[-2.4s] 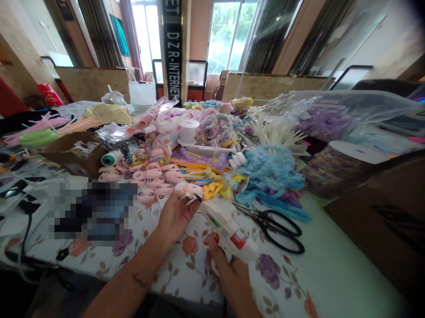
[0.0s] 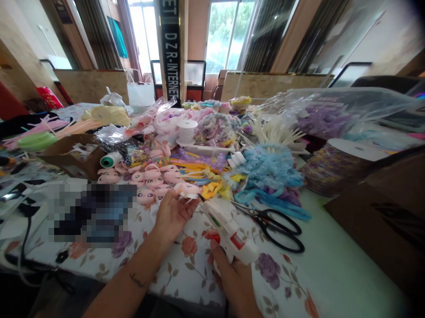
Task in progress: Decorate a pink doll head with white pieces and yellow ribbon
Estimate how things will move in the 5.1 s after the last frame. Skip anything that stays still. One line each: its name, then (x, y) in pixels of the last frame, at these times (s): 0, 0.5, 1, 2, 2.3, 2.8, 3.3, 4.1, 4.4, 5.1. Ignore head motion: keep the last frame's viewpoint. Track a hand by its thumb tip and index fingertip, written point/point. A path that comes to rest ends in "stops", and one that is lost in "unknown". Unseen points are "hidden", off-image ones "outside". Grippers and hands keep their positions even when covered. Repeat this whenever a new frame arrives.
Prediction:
white hot glue gun: (228, 233) (226, 235) (230, 235) (226, 234) (299, 245) (359, 228) (355, 231) stops
pink doll head: (187, 191) (187, 192) (188, 191) (187, 188) (183, 188) (170, 180) (167, 179) stops
left hand: (181, 191)/(183, 189) (183, 192)/(186, 190) (181, 192)/(183, 190) (177, 190)/(182, 186) (175, 189)/(180, 183) (162, 184)/(163, 180) (159, 183)/(160, 180) (155, 182)/(156, 181) (156, 182)/(157, 180) (158, 183)/(159, 180)
right hand: (212, 238)/(209, 237) (207, 242)/(210, 261) (211, 240)/(214, 260) (210, 239)/(207, 237) (275, 245)/(265, 240) (336, 231)/(339, 238) (257, 206)/(252, 205) unknown

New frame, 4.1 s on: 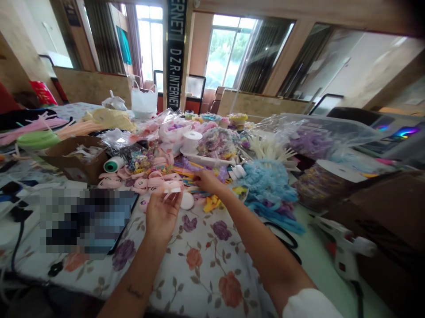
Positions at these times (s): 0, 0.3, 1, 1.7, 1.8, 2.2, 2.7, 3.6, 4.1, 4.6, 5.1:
pink doll head: (171, 186) (172, 187) (173, 188) (176, 189) (178, 191) (192, 199) (197, 202) stops
yellow ribbon strip: hidden hidden (191, 174) (192, 176) (198, 186) (199, 208) stops
left hand: (163, 191)/(164, 190) (164, 191)/(165, 189) (165, 192)/(167, 189) (170, 191)/(168, 191) (173, 192)/(170, 192) (189, 201)/(181, 198) (194, 204)/(185, 199) (200, 207)/(190, 200) (203, 208)/(193, 200) (205, 209)/(194, 200) (199, 206)/(190, 199)

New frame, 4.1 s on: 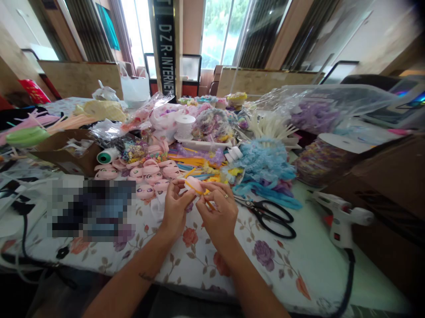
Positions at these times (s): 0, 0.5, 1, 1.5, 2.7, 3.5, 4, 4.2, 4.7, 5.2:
pink doll head: (193, 185) (194, 186) (191, 185) (191, 185) (195, 188) (196, 189) (196, 188) (196, 188) (197, 187) (201, 195)
yellow ribbon strip: (195, 190) (195, 190) (192, 190) (191, 191) (195, 194) (196, 196) (197, 198) (196, 198) (197, 194) (200, 202)
left hand: (194, 189)/(185, 183) (197, 190)/(186, 183) (190, 188)/(182, 182) (186, 186)/(185, 178) (189, 187)/(194, 176) (189, 187)/(193, 175) (189, 189)/(189, 173) (189, 190)/(188, 172) (189, 187)/(195, 175) (192, 191)/(200, 182)
right hand: (206, 195)/(205, 206) (206, 196)/(206, 207) (201, 195)/(198, 199) (201, 196)/(200, 199) (206, 194)/(208, 198) (208, 193)/(208, 196) (208, 195)/(212, 198) (208, 195)/(210, 198) (207, 194)/(214, 199) (210, 202)/(203, 183)

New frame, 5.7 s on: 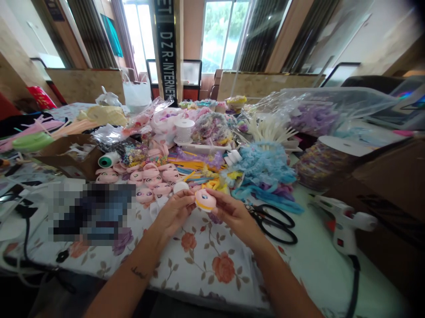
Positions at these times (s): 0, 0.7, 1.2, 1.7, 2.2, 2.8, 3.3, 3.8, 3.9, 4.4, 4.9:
left hand: (196, 197)/(194, 194) (196, 194)/(198, 194) (199, 197)/(198, 194) (200, 197)/(197, 194) (201, 199)/(196, 194) (198, 198)/(196, 193) (198, 203)/(196, 197) (198, 208)/(197, 202) stops

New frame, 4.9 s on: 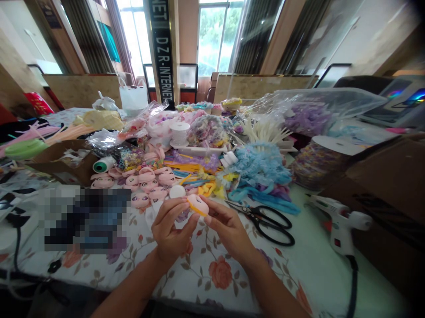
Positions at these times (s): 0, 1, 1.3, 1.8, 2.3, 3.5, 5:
left hand: (195, 213)/(191, 206) (192, 207)/(191, 205) (191, 206)/(190, 205) (192, 205)/(190, 204) (193, 205)/(190, 204) (193, 207)/(190, 204) (190, 204)/(187, 204)

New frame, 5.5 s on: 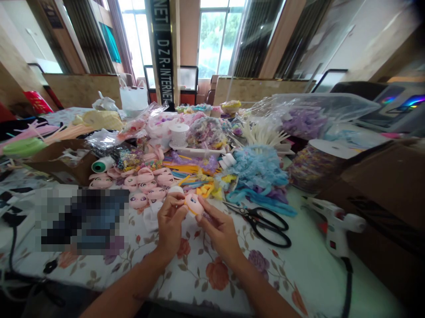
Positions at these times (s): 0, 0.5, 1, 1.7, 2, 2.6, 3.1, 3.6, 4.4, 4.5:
yellow ribbon strip: (192, 210) (194, 208) (193, 206) stops
left hand: (186, 205)/(183, 207) (193, 206)/(188, 204) (191, 206)/(186, 203) (196, 208)/(188, 202) (195, 208)/(188, 202) (193, 206)/(191, 197) (192, 204)/(189, 198) (194, 208)/(187, 201) (198, 208)/(190, 199) (198, 207)/(190, 199)
right hand: (198, 216)/(197, 197) (200, 212)/(200, 194) (198, 212)/(200, 193) (199, 210)/(202, 192) (199, 210)/(201, 192) (202, 208)/(203, 190) (201, 209)/(202, 192) (198, 211)/(200, 193) (200, 210)/(203, 192) (201, 210)/(206, 190)

